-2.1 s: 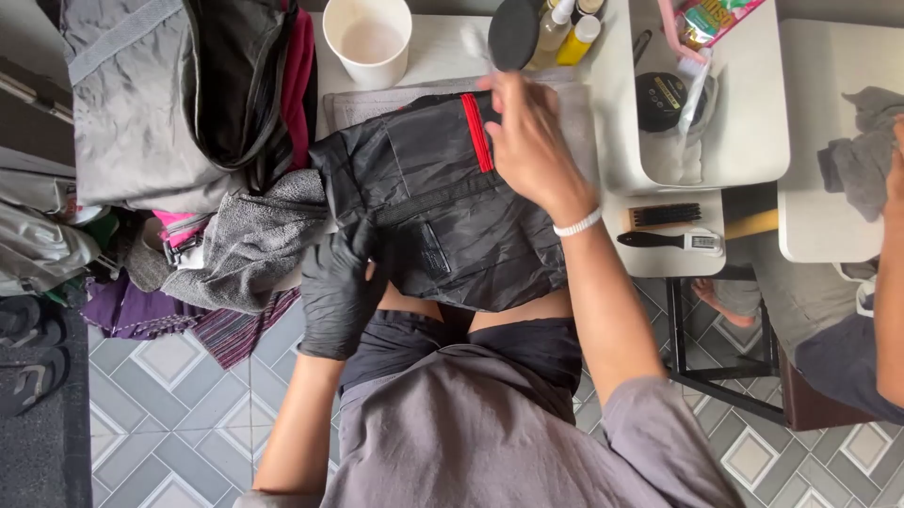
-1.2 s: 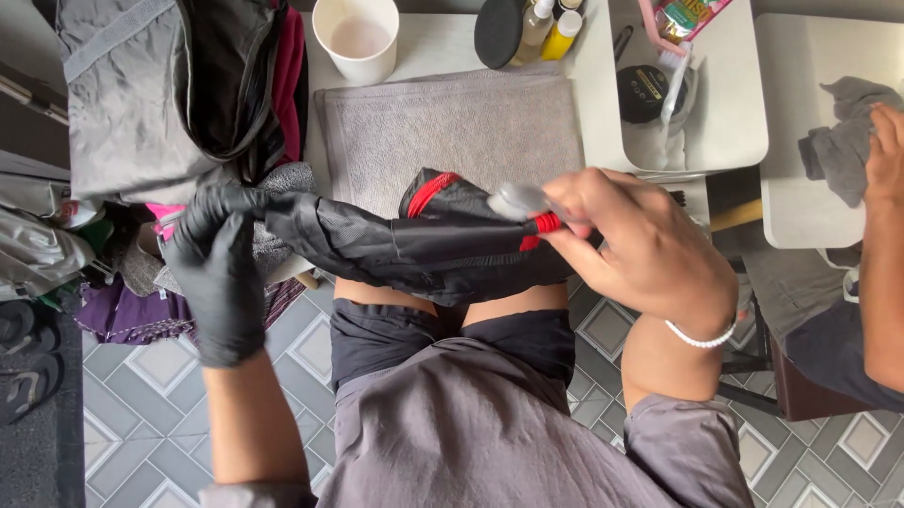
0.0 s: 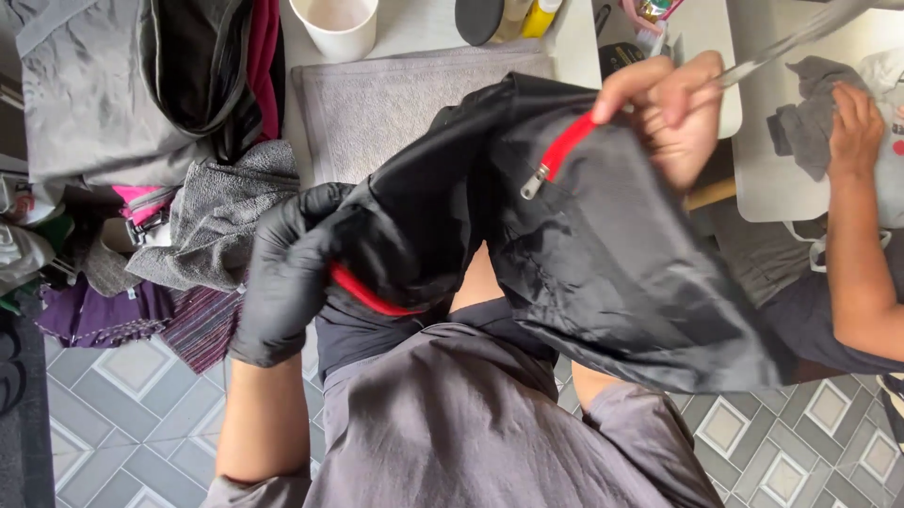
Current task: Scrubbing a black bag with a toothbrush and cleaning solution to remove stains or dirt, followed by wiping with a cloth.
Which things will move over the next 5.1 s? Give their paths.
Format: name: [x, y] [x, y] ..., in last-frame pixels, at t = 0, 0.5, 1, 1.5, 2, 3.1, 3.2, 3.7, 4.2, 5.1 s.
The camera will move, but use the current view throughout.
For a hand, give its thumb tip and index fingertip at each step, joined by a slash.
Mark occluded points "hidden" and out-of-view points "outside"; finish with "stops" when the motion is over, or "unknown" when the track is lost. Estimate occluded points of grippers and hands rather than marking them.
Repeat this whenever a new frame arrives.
black bag with red zippers: [537, 233] [468, 218] [481, 207] [524, 216] [554, 232] [501, 271] [487, 275] [450, 283] [434, 198] [428, 176]
clear toothbrush: [763, 56] [679, 75] [686, 62] [734, 48] [819, 68] [611, 108] [601, 120] [526, 161] [529, 22] [502, 52]
left hand: [356, 211]/[364, 199] [285, 221]/[293, 213] [266, 92]/[233, 44] [337, 225]/[325, 250] [468, 272]/[503, 256] [353, 334]/[317, 295] [429, 348]/[347, 211] [405, 256]/[412, 243] [391, 153]/[377, 126] [399, 161]/[396, 132]
right hand: [586, 147]/[665, 116] [551, 191]/[622, 157] [589, 167]/[669, 110] [629, 172]/[696, 124] [714, 212]/[764, 162] [540, 231]/[618, 193] [535, 245]/[615, 205] [538, 233]/[566, 206] [523, 123]/[545, 77] [481, 94]/[503, 91]

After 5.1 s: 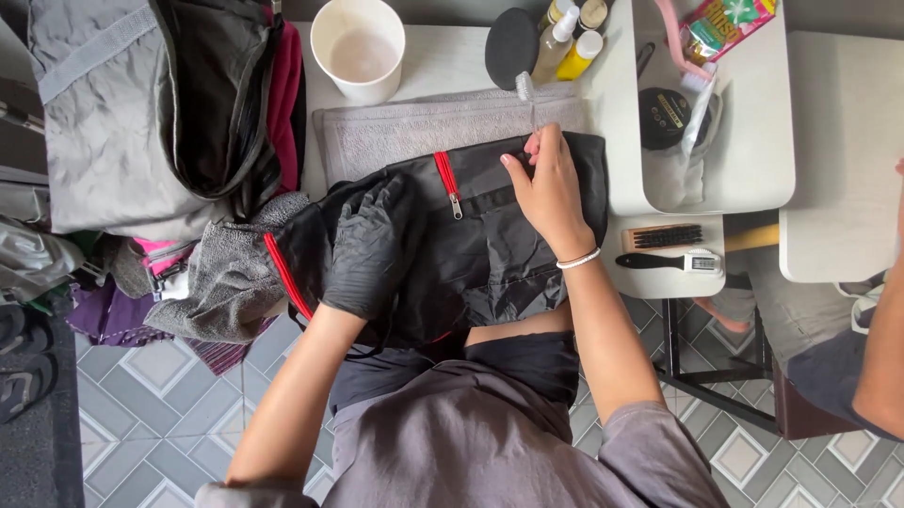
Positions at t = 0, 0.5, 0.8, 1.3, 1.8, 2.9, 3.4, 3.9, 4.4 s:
clear toothbrush: [533, 116] [384, 64] [368, 52] [354, 58] [441, 164] [430, 182] [438, 177] [446, 209] [442, 226]
left hand: [420, 223]/[418, 194] [411, 218]/[396, 184] [411, 220]/[390, 178] [410, 212]/[385, 174] [420, 217]/[392, 170] [437, 224]/[390, 178] [439, 227]/[384, 175] [436, 228]/[385, 164] [433, 227]/[382, 162]
right hand: [509, 156]/[532, 155] [408, 79]/[395, 57] [415, 66]/[396, 64] [374, 49]/[389, 75] [459, 169]/[445, 165] [442, 200]/[437, 204] [452, 195]/[448, 200] [459, 226]/[458, 238] [457, 242]/[452, 244]

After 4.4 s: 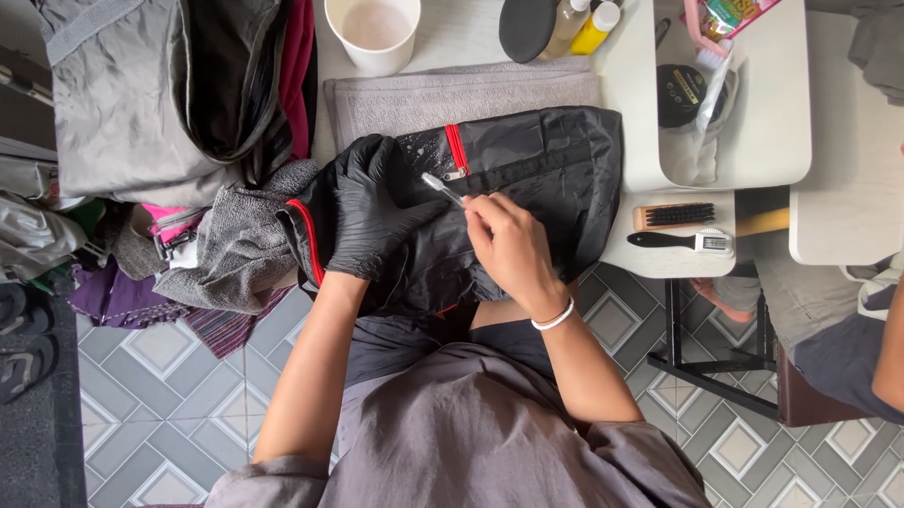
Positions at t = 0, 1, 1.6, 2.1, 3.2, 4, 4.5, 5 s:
clear toothbrush: [453, 196] [462, 190] [447, 191] [465, 179] [426, 159] [445, 160] [451, 186] [453, 176]
right hand: [468, 213]/[463, 215] [472, 211]/[471, 222] [460, 205]/[458, 213] [479, 199]/[477, 204] [442, 173]/[440, 180] [458, 179]/[456, 190] [464, 199]/[466, 215] [469, 196]/[467, 207]

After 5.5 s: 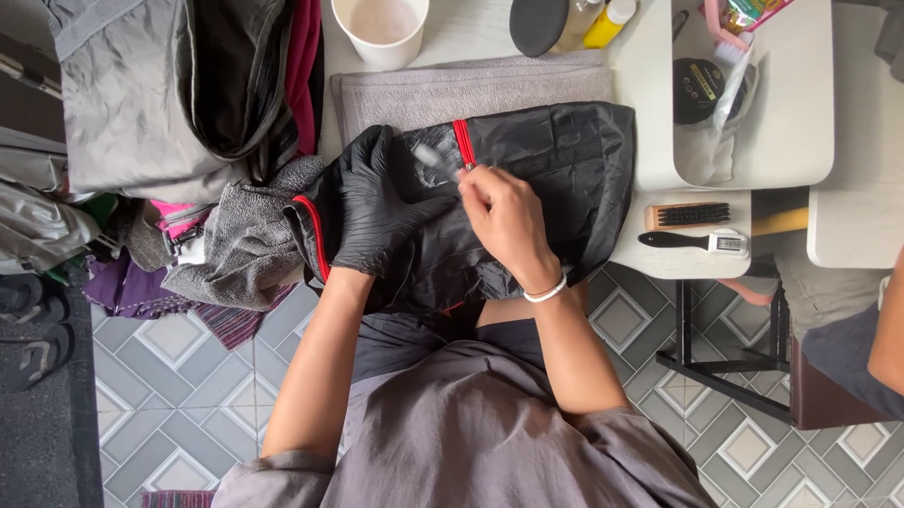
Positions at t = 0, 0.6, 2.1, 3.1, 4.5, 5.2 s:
clear toothbrush: [449, 168] [446, 166] [443, 146] [481, 188] [483, 170] [474, 157]
left hand: [455, 197]/[397, 119] [454, 200]/[398, 125] [451, 200]/[396, 124] [458, 200]/[393, 123] [448, 208]/[413, 135] [451, 207]/[413, 134]
right hand: [461, 185]/[460, 193] [457, 182]/[457, 193] [456, 165]/[453, 170] [494, 206]/[491, 214] [495, 194]/[492, 190] [488, 182]/[484, 188]

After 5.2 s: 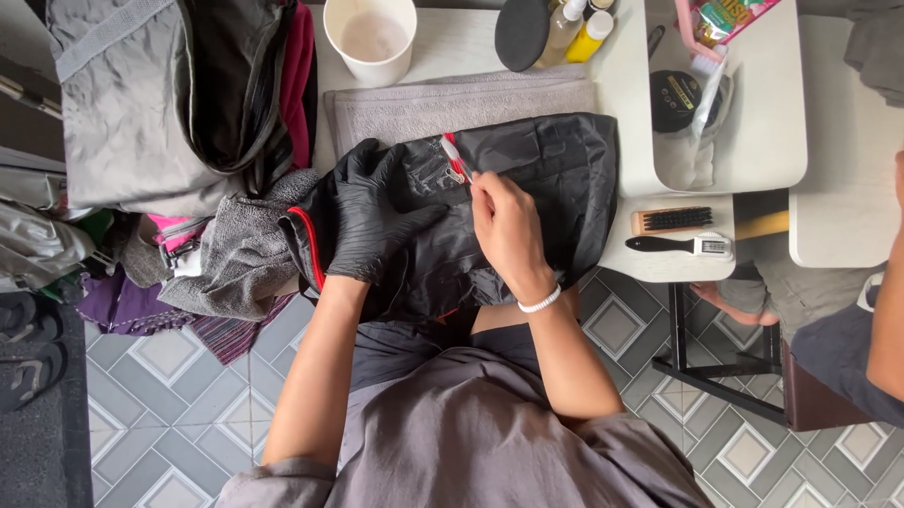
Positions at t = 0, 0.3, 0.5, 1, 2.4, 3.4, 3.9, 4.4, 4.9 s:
clear toothbrush: [462, 165] [480, 192] [473, 189] [476, 201] [457, 162] [452, 191] [442, 189] [435, 176] [433, 159]
right hand: [475, 188]/[472, 195] [490, 214]/[485, 215] [485, 211]/[481, 213] [488, 221]/[484, 228] [471, 182]/[463, 183] [465, 211]/[464, 217] [457, 202]/[460, 216] [445, 192]/[447, 207] [448, 177]/[442, 182]

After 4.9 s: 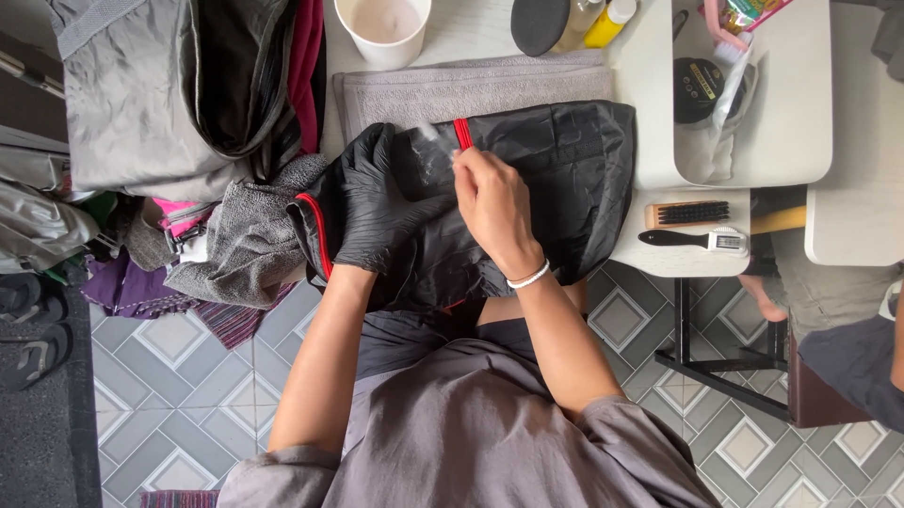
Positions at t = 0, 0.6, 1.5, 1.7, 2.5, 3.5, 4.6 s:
clear toothbrush: [445, 147] [469, 157] [471, 169] [477, 163] [458, 180] [518, 140] [524, 140]
grey terry cloth: [249, 241] [249, 241] [249, 241] [269, 224] [225, 244] [420, 142] [316, 261]
left hand: [460, 195]/[407, 124] [456, 194]/[399, 124] [305, 229]/[203, 214] [277, 234]/[245, 245] [174, 272]/[129, 284] [418, 153]/[391, 115] [290, 245]/[289, 241]
right hand: [460, 166]/[453, 171] [482, 175]/[481, 186] [488, 189]/[485, 193] [495, 182]/[491, 190] [475, 192]/[475, 203] [528, 168]/[529, 155] [532, 169]/[527, 168]

